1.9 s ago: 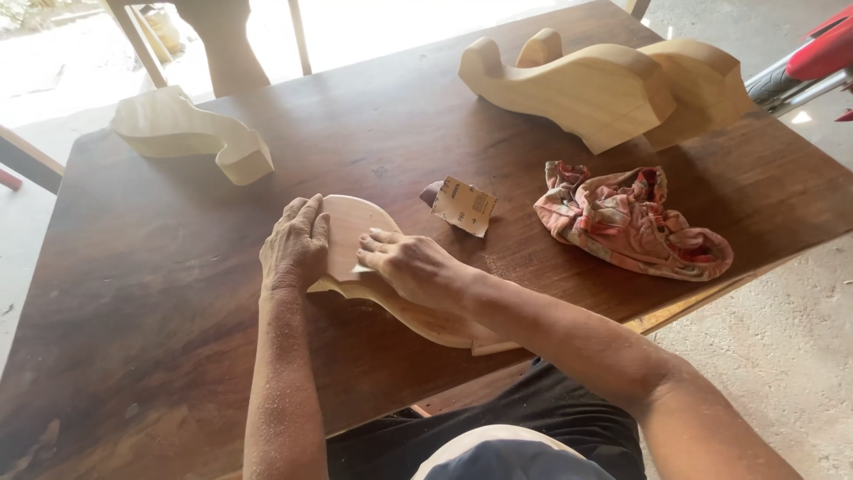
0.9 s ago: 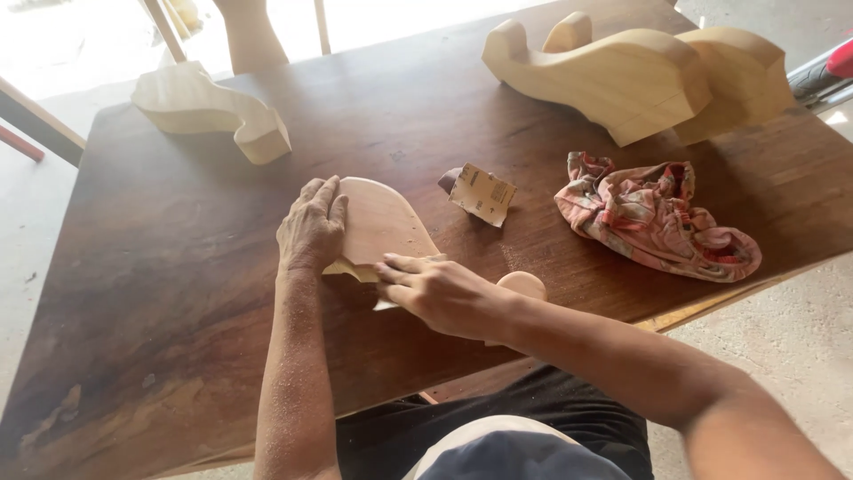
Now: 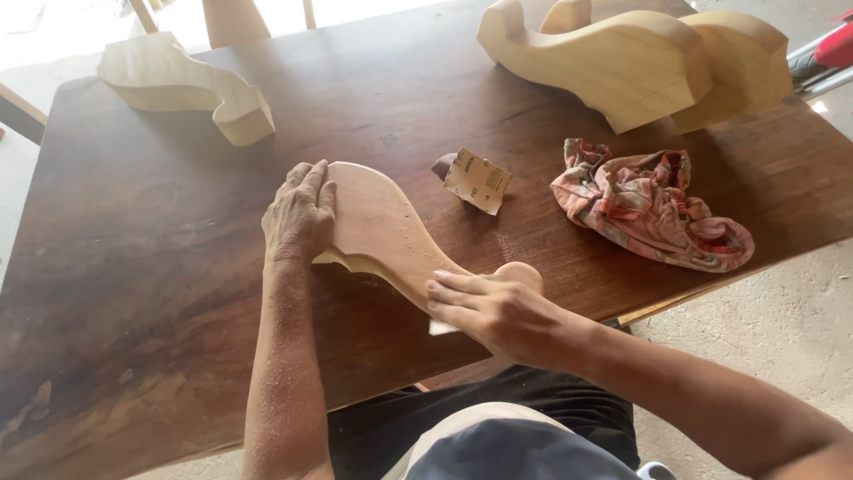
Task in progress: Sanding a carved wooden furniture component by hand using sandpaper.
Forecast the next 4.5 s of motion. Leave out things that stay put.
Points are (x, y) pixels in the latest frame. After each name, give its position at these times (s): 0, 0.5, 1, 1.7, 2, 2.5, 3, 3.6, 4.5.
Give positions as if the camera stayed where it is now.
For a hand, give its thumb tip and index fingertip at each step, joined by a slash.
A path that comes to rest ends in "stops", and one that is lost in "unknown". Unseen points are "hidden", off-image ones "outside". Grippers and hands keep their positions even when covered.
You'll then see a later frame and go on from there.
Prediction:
folded white sandpaper piece: (445, 323) (448, 326) (450, 334) (408, 314) (441, 329) (433, 331) (436, 337) (459, 336) (415, 273)
right hand: (457, 314)/(428, 298) (459, 317)/(432, 302) (458, 324)/(433, 307) (424, 306)/(402, 295) (449, 321)/(424, 303) (444, 321)/(420, 303) (453, 327)/(426, 311) (466, 328)/(440, 311) (426, 283)/(413, 263)

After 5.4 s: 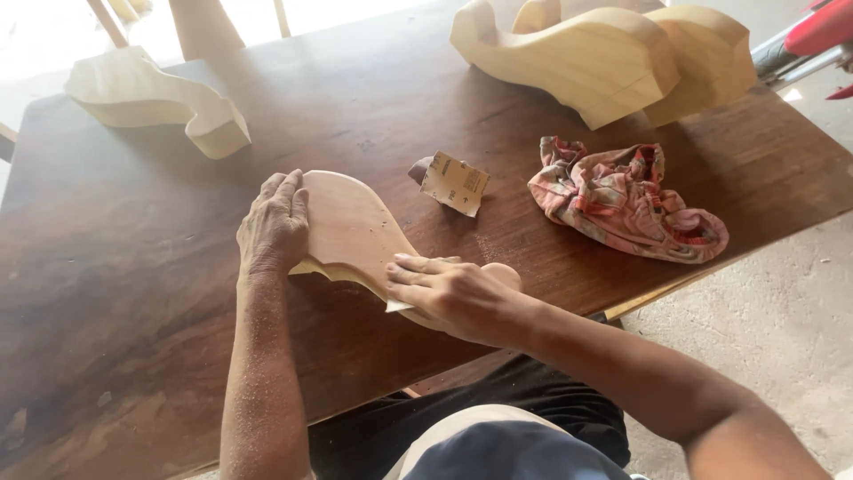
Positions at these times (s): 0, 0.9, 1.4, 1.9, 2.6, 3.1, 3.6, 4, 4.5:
folded white sandpaper piece: (400, 303) (487, 331) (496, 339) (514, 345) (436, 343) (435, 346) (414, 336) (476, 338) (463, 332)
right hand: (417, 310)/(395, 289) (493, 323)/(466, 311) (496, 331)/(469, 320) (512, 337)/(484, 329) (457, 336)/(433, 327) (456, 338)/(433, 328) (435, 330)/(411, 319) (484, 330)/(460, 324) (469, 324)/(446, 316)

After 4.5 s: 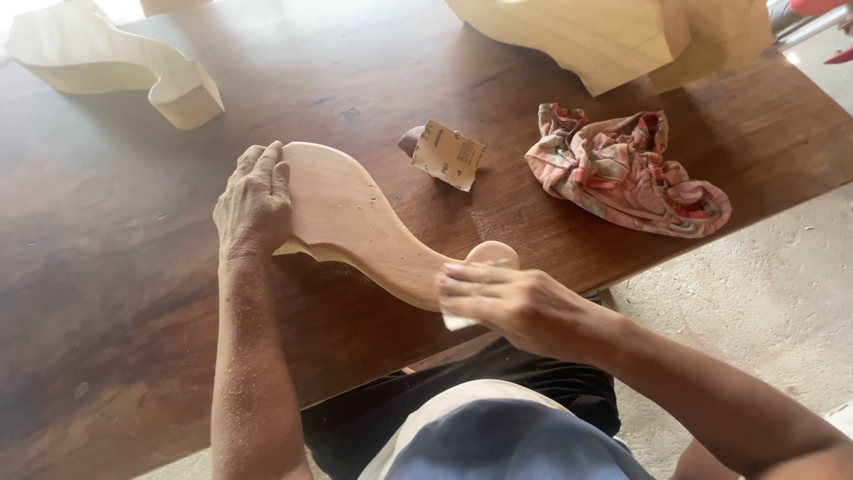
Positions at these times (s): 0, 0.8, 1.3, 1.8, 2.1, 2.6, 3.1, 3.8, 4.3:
carved wooden furniture leg: (373, 231) (365, 228) (368, 234) (362, 232) (365, 232) (367, 232) (362, 230) (360, 226) (393, 245)
folded white sandpaper piece: (458, 317) (413, 293) (437, 287) (406, 284) (490, 309) (432, 301) (397, 283) (437, 301) (548, 238)
left hand: (281, 163)/(275, 143) (281, 162)/(277, 140) (282, 165)/(277, 144) (276, 163)/(271, 141) (277, 163)/(273, 140) (283, 164)/(279, 143) (283, 164)/(278, 142) (278, 157)/(272, 136) (562, 316)/(524, 251)
right hand: (465, 310)/(441, 301) (432, 289)/(407, 278) (458, 301)/(430, 272) (417, 290)/(401, 271) (489, 305)/(470, 297) (447, 305)/(425, 287) (408, 294)/(395, 270) (446, 298)/(429, 287) (559, 258)/(546, 235)

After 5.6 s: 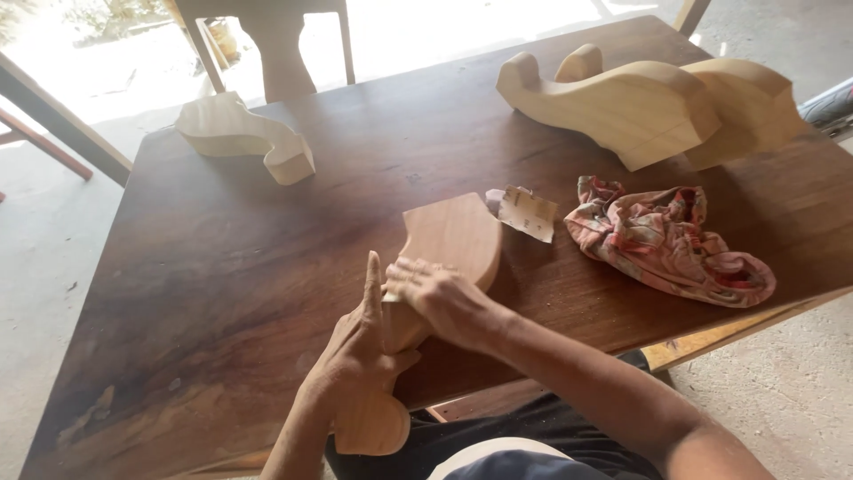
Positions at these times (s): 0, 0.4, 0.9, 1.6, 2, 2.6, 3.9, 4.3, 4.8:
carved wooden furniture leg: (424, 296) (436, 285) (435, 277) (438, 278) (438, 275) (443, 274) (419, 272) (404, 282) (400, 283)
folded white sandpaper piece: (393, 295) (417, 268) (406, 229) (416, 269) (407, 224) (411, 233) (407, 257) (413, 266) (412, 259)
left hand: (416, 356)/(364, 252) (425, 335)/(406, 267) (426, 330)/(408, 265) (430, 330)/(412, 266) (427, 329)/(411, 264) (431, 327)/(414, 264) (417, 402)/(400, 372) (415, 390)/(397, 372) (416, 384)/(397, 371)
right hand: (407, 292)/(391, 277) (433, 259)/(421, 255) (422, 227)/(411, 227) (434, 262)/(417, 251) (426, 229)/(413, 223) (426, 234)/(419, 229) (432, 252)/(410, 244) (416, 266)/(409, 247) (414, 257)/(408, 240)

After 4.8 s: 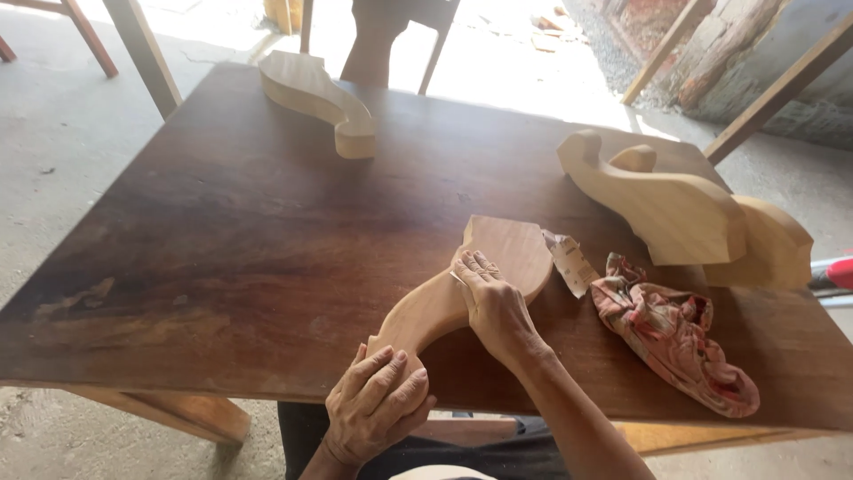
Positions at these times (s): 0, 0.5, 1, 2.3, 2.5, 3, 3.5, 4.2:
folded white sandpaper piece: (457, 276) (457, 252) (458, 240) (449, 297) (471, 258) (451, 271) (452, 274) (422, 297)
right hand: (462, 274)/(459, 257) (463, 258)/(459, 244) (460, 248)/(457, 240) (464, 294)/(444, 288) (476, 269)/(460, 256) (458, 282)/(442, 272) (460, 284)/(445, 273) (435, 295)/(419, 287)

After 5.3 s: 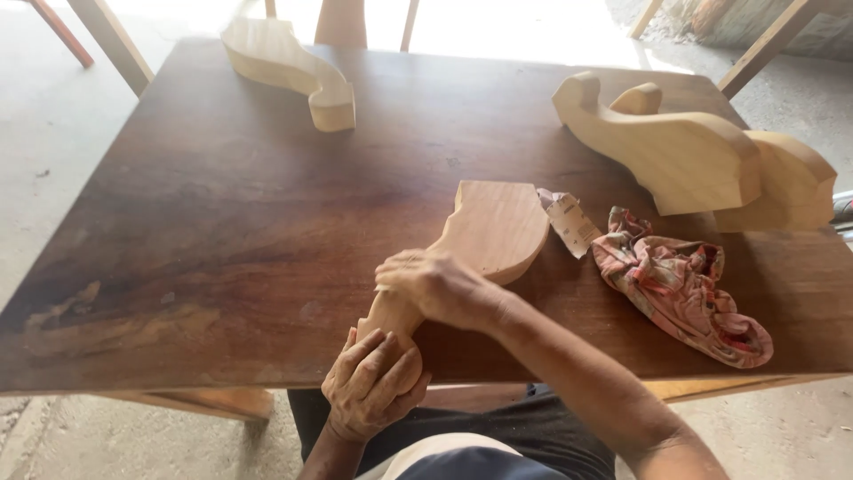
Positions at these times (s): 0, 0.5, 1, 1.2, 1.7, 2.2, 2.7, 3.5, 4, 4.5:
carved wooden furniture leg: (449, 260) (440, 268) (440, 271) (444, 269) (444, 270) (450, 264) (448, 255) (407, 276) (387, 259) (377, 277)
folded white sandpaper piece: (381, 285) (434, 260) (437, 250) (442, 233) (439, 246) (482, 279) (435, 299) (491, 272) (453, 313) (437, 284)
left hand: (425, 364)/(417, 350) (423, 370)/(415, 353) (424, 371)/(415, 354) (424, 369)/(416, 353) (425, 370)/(417, 353) (426, 369)/(417, 351) (421, 372)/(403, 351) (290, 317)/(259, 227) (290, 197)/(256, 206) (308, 179)/(279, 203)
right hand: (396, 282)/(385, 276) (448, 256)/(437, 249) (445, 249)/(439, 239) (447, 240)/(442, 230) (444, 247)/(440, 237) (491, 268)/(475, 269) (451, 282)/(437, 282) (496, 275)/(481, 261) (457, 310)/(444, 295) (443, 296)/(433, 267)

